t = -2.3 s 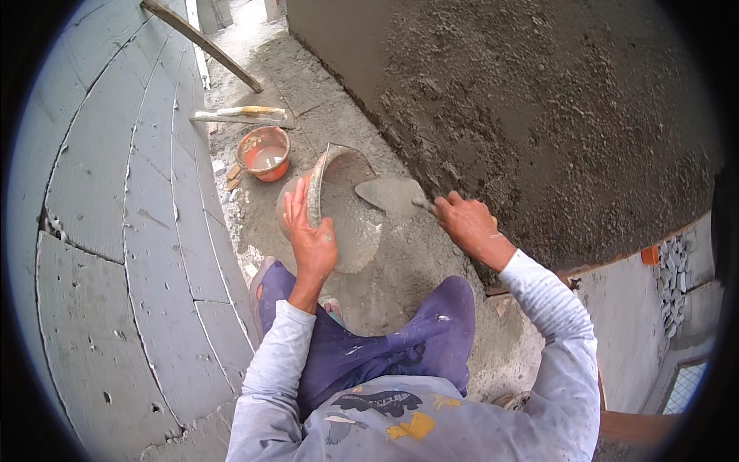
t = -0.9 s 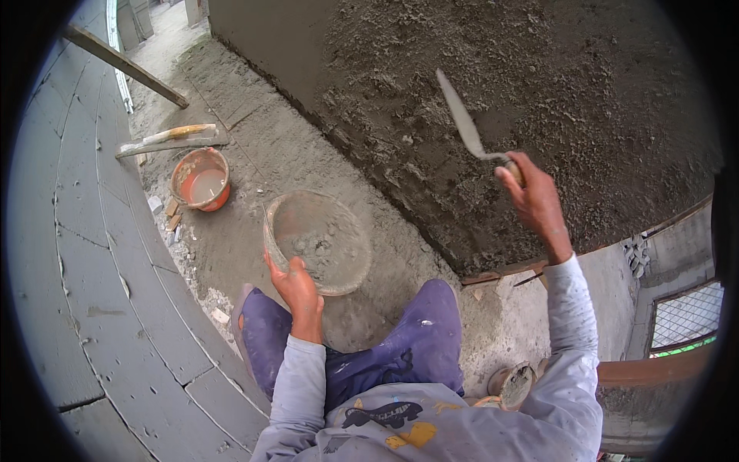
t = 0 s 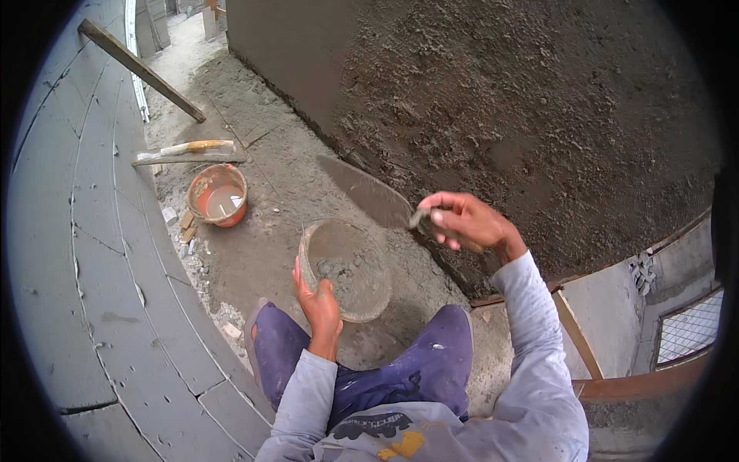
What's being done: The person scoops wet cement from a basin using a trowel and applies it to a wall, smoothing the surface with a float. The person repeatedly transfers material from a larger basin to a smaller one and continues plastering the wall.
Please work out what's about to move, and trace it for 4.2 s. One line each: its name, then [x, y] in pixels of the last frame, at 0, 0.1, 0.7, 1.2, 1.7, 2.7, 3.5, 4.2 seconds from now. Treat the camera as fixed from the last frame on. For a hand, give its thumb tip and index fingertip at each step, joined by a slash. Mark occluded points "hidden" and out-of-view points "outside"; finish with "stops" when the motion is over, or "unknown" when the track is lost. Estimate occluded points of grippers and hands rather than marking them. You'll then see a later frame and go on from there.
pointed trowel with wooden handle: [387, 204] [410, 186] [387, 278] [412, 317] [398, 302] [447, 226] [473, 286] [487, 275]
cement-coated mortar bucket: [345, 271] [349, 273] [385, 285] [397, 297] [369, 295] [351, 284] [341, 267] [286, 225]
left hand: [325, 277]/[302, 249] [327, 284]/[303, 255] [372, 296]/[355, 259] [400, 315]/[402, 276] [343, 317]/[329, 292] [333, 299]/[321, 277] [317, 271]/[305, 251] [251, 232]/[250, 222]
right hand: [432, 212]/[434, 208] [438, 198]/[443, 193] [421, 292]/[413, 278] [423, 326]/[424, 314] [439, 322]/[438, 310] [464, 252]/[471, 242] [488, 294]/[484, 262] [496, 312]/[504, 303]

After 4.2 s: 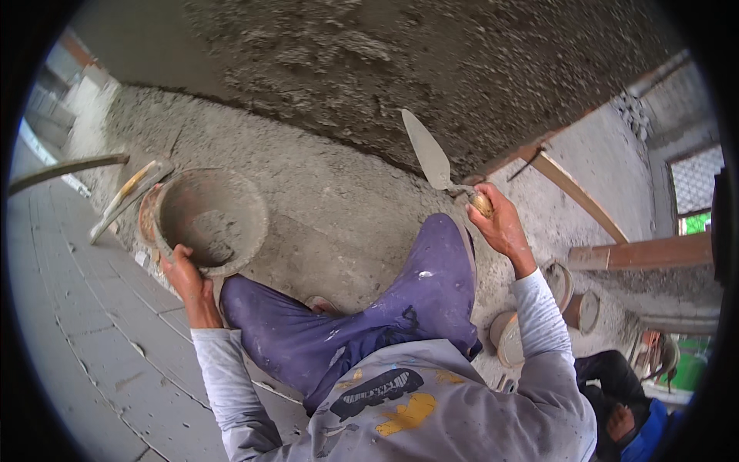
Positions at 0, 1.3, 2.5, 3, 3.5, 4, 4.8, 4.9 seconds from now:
pointed trowel with wooden handle: [439, 167] [533, 288] [359, 201] [275, 225] [252, 228] hidden hidden hidden
cement-coated mortar bucket: [208, 222] [443, 237] [316, 197] [211, 230] stops
orange water bucket: [148, 217] [148, 217] [148, 217] [148, 217] [166, 220] [163, 213] [175, 208] [176, 208]
left hand: [185, 247]/[181, 238] [399, 226]/[407, 206] [301, 188]/[304, 166] [192, 231]/[197, 237] [180, 244]/[179, 242] [179, 255]/[173, 249] stops
right hand: [468, 207]/[476, 192] [535, 303]/[534, 307] [391, 227]/[386, 206] [316, 238]/[315, 226] [267, 204]/[268, 207] [228, 218]/[225, 226] stops

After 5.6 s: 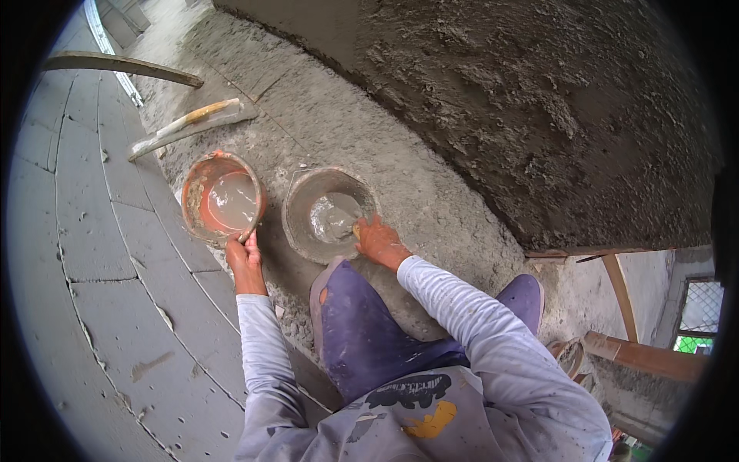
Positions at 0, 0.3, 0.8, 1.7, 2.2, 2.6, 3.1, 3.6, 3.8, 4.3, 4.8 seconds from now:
pointed trowel with wooden handle: [346, 222] [347, 222] [360, 224] [462, 264] [478, 253] [487, 248] [483, 253] [464, 275] [466, 269] [461, 272] [465, 218]
cement-coated mortar bucket: [330, 215] [330, 215] [354, 216] [490, 268] [494, 271] [495, 271] [500, 272] [499, 273] [493, 273] [479, 272] [455, 263]
orange water bucket: [223, 199] [221, 217] [231, 213] stops
left hand: [236, 231]/[237, 224] [237, 239]/[238, 232] [309, 236]/[313, 232] [423, 259]/[412, 225] [446, 252]/[427, 226] [434, 250]/[420, 231] [430, 255]/[427, 225] [433, 259]/[427, 227] [433, 261]/[427, 228] [427, 258]/[421, 224] [413, 252]/[406, 208]
right hand: [359, 242]/[364, 226] [375, 235]/[377, 227] [371, 230]/[375, 225] [472, 272]/[470, 276] [475, 273]/[478, 259] [482, 269]/[485, 253] [475, 277]/[478, 259] [470, 284]/[473, 281] [475, 280]/[471, 279] [467, 283]/[468, 267] [479, 249]/[487, 231]

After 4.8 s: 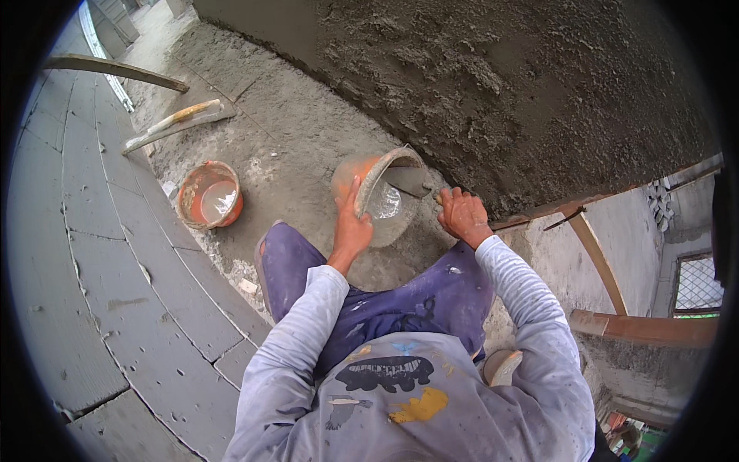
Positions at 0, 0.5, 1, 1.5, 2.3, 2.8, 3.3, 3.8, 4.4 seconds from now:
pointed trowel with wooden handle: [416, 184] [356, 167] [297, 68] [365, 148] [338, 108] [409, 167] [430, 218] [501, 223] [501, 185]
cement-coated mortar bucket: [379, 195] [326, 160] [279, 155] [306, 150] [312, 165] [349, 175] [407, 208] [402, 236] [403, 231]
left hand: [367, 216]/[357, 174] [304, 185]/[289, 161] [277, 184]/[260, 176] [304, 181]/[277, 150] [301, 195]/[284, 181] [330, 205]/[310, 172] [386, 238]/[366, 206] [389, 272]/[370, 250] [387, 267]/[368, 245]
right hand: [436, 216]/[442, 199] [385, 194]/[395, 188] [337, 59]/[350, 66] [389, 156]/[395, 149] [379, 114]/[386, 116] [446, 179]/[451, 166] [460, 242]/[463, 232] [541, 231]/[534, 232] [522, 212]/[528, 199]

